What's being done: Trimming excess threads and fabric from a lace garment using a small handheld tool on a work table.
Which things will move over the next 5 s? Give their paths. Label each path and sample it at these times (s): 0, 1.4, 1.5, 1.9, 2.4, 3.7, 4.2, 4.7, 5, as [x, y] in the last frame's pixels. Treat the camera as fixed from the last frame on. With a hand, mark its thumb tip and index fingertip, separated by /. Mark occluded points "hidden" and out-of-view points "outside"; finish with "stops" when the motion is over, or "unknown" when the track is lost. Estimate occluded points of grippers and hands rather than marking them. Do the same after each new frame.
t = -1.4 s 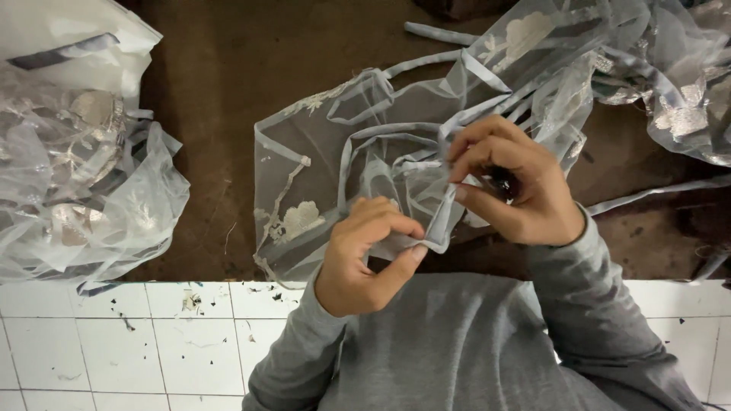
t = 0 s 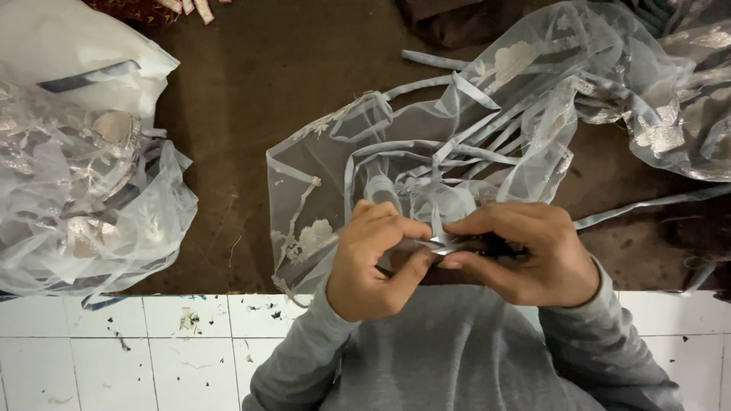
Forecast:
sheer grey lace garment: [468, 143] [489, 188] [483, 194] [490, 198] [549, 171] [595, 95] [584, 105] [590, 108] [596, 111]
small dark thread snips: [480, 244] [503, 267] [498, 259] [473, 260] [476, 148] [596, 78] [591, 83] [563, 127] [554, 126]
left hand: [429, 255]/[428, 242] [421, 282]/[423, 284] [417, 288]/[417, 290] [400, 265]/[402, 266] [359, 195]/[374, 195] [467, 116]/[457, 125] [456, 91]/[451, 96] [475, 109]/[465, 119] [482, 119]/[477, 126]
right hand: [449, 269]/[452, 228] [462, 275]/[469, 256] [479, 263]/[483, 243] [429, 273]/[420, 246] [428, 170]/[429, 174] [519, 80]/[523, 96] [561, 79]/[520, 8] [509, 141]/[498, 74] [503, 139]/[490, 101]

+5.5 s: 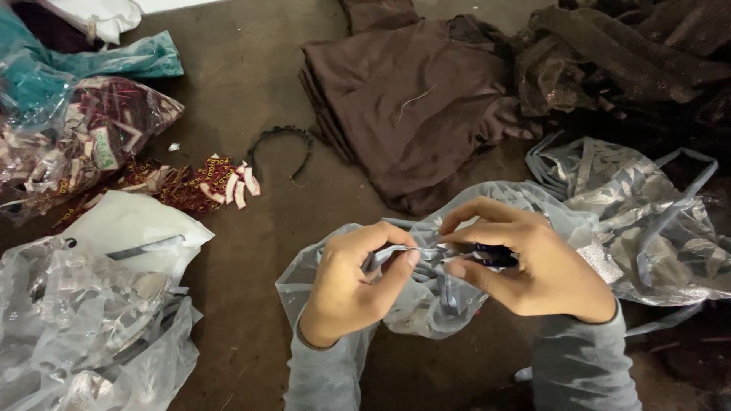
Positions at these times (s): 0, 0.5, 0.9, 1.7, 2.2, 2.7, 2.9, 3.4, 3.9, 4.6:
sheer grey lace garment: [491, 245] [494, 244] [492, 244] [480, 248] [469, 254] [455, 256] [462, 257] [475, 256] stops
small dark thread snips: [474, 252] [471, 257] [476, 257] [518, 224] [505, 259] [507, 252] [510, 215] [487, 254] [476, 268] [466, 278]
left hand: [416, 253]/[416, 260] [423, 259]/[424, 262] [419, 258]/[420, 262] [375, 234]/[383, 227] [366, 213]/[365, 197] [389, 220]/[379, 203] [402, 233]/[394, 198] [419, 259]/[421, 215] [418, 274]/[419, 253] [423, 276]/[427, 264]
right hand: [447, 269]/[444, 252] [442, 271]/[438, 259] [445, 284]/[443, 258] [472, 225]/[470, 225] [464, 260]/[456, 246] [473, 262]/[450, 215] [498, 222]/[469, 230] [460, 270]/[449, 230] [454, 285]/[458, 248] [448, 288]/[466, 263]

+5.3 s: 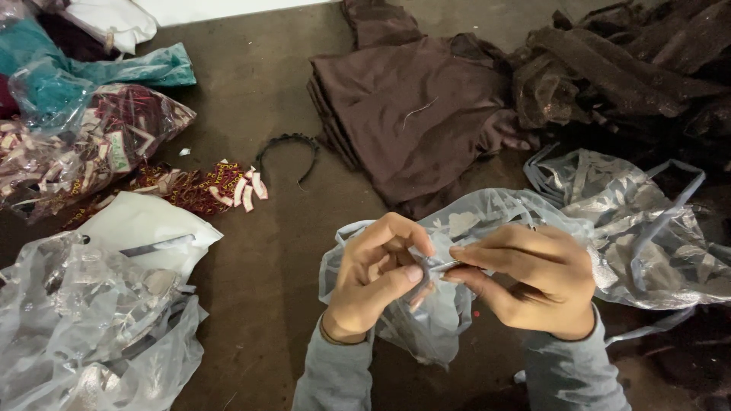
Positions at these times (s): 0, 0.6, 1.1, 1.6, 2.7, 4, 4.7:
sheer grey lace garment: [474, 251] [463, 255] [464, 252] [462, 246] [488, 220] [447, 212] [439, 219]
small dark thread snips: [463, 268] [491, 240] [452, 234] [465, 217] [610, 175] [494, 194] [521, 214]
left hand: [422, 267]/[427, 255] [404, 260]/[411, 255] [258, 241]/[256, 230] [271, 220]/[252, 197] [338, 221]/[340, 196] [427, 254]/[400, 200] [278, 198]/[289, 218]
right hand: [448, 272]/[458, 256] [472, 255]/[472, 226] [433, 249]/[450, 251] [458, 231]/[452, 203] [595, 156]/[603, 172] [469, 191]/[478, 211] [496, 224]/[509, 231]

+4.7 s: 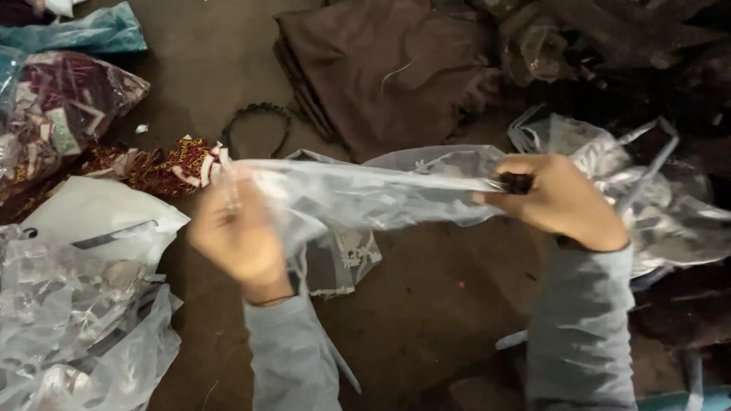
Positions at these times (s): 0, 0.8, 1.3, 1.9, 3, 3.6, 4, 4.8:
sheer grey lace garment: [423, 194] [396, 221] [398, 234] [298, 223] [288, 224] [278, 226] [277, 229] [291, 242]
small dark thread snips: [509, 183] [498, 178] [550, 181] [640, 138] [422, 203] [409, 205] [400, 206] [491, 190]
left hand: [241, 180]/[256, 202] [452, 239]/[432, 168] [352, 198]/[344, 228] [151, 216]/[143, 219] [371, 252]/[355, 216] [304, 237]/[307, 230] [305, 235]/[311, 236] [449, 222]/[437, 176]
right hand: [483, 195]/[497, 202] [451, 208]/[452, 199] [502, 194]/[502, 192] [611, 108]/[585, 159] [428, 213]/[428, 202] [472, 176]/[470, 166] [389, 212]/[389, 202] [453, 194]/[457, 207]

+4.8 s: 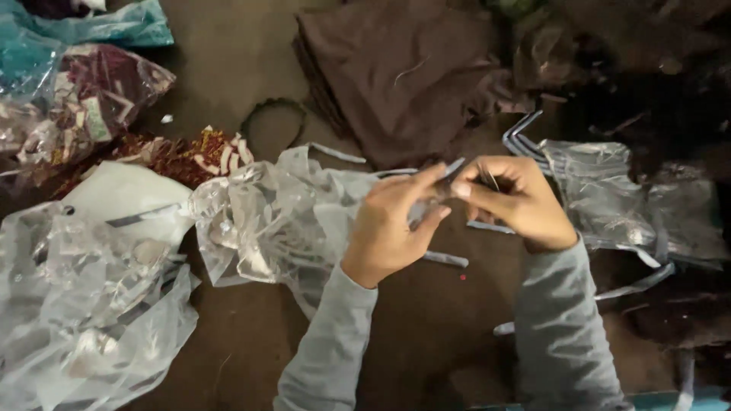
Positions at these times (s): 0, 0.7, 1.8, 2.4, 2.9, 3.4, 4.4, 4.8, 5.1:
sheer grey lace garment: [303, 223] [310, 228] [306, 233] [308, 232] [301, 227] [301, 231] [300, 230] [316, 234] [316, 227]
small dark thread snips: [489, 182] [492, 193] [450, 231] [465, 219] [461, 242] [455, 243] [436, 221] [455, 201] [481, 196]
left hand: [449, 211]/[439, 166] [434, 230]/[438, 228] [415, 214]/[428, 211] [395, 193]/[401, 198] [407, 211]/[404, 214] [419, 215]/[419, 220] [399, 196]/[410, 193] [347, 194]/[355, 205] [439, 287]/[411, 274]
right hand: [453, 185]/[456, 196] [444, 191]/[441, 179] [429, 258]/[418, 240] [438, 239]/[432, 212] [425, 256]/[428, 231] [424, 269]/[421, 246] [424, 245]/[419, 218] [407, 217]/[424, 215] [424, 201]/[449, 201]

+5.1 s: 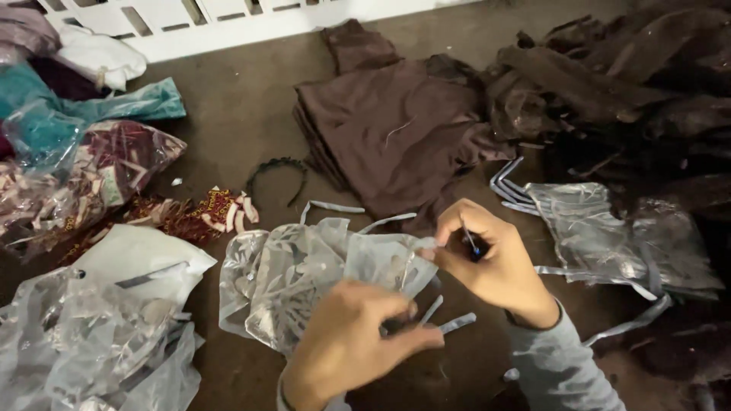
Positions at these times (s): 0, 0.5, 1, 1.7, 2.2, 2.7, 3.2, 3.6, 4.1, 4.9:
sheer grey lace garment: [320, 280] [314, 290] [309, 288] [310, 289] [323, 282] [444, 282] [435, 280] [419, 296] [425, 289] [358, 297]
small dark thread snips: [472, 243] [457, 259] [473, 240] [481, 263] [473, 262] [659, 198] [659, 181] [662, 201] [715, 242] [635, 328]
left hand: [441, 334]/[414, 321] [379, 252]/[387, 248] [376, 250]/[363, 244] [389, 260]/[361, 242] [387, 241]/[365, 208] [353, 237]/[339, 210] [347, 251]/[349, 238] [316, 332]/[256, 296] [361, 313]/[330, 269] [293, 336]/[253, 299]
right hand: [420, 251]/[443, 249] [432, 255]/[437, 252] [467, 243]/[439, 209] [431, 285]/[435, 247] [441, 261]/[444, 258] [633, 187]/[626, 195] [618, 171]/[619, 174] [710, 161]/[692, 159] [661, 236]/[667, 252] [604, 315]/[594, 318]

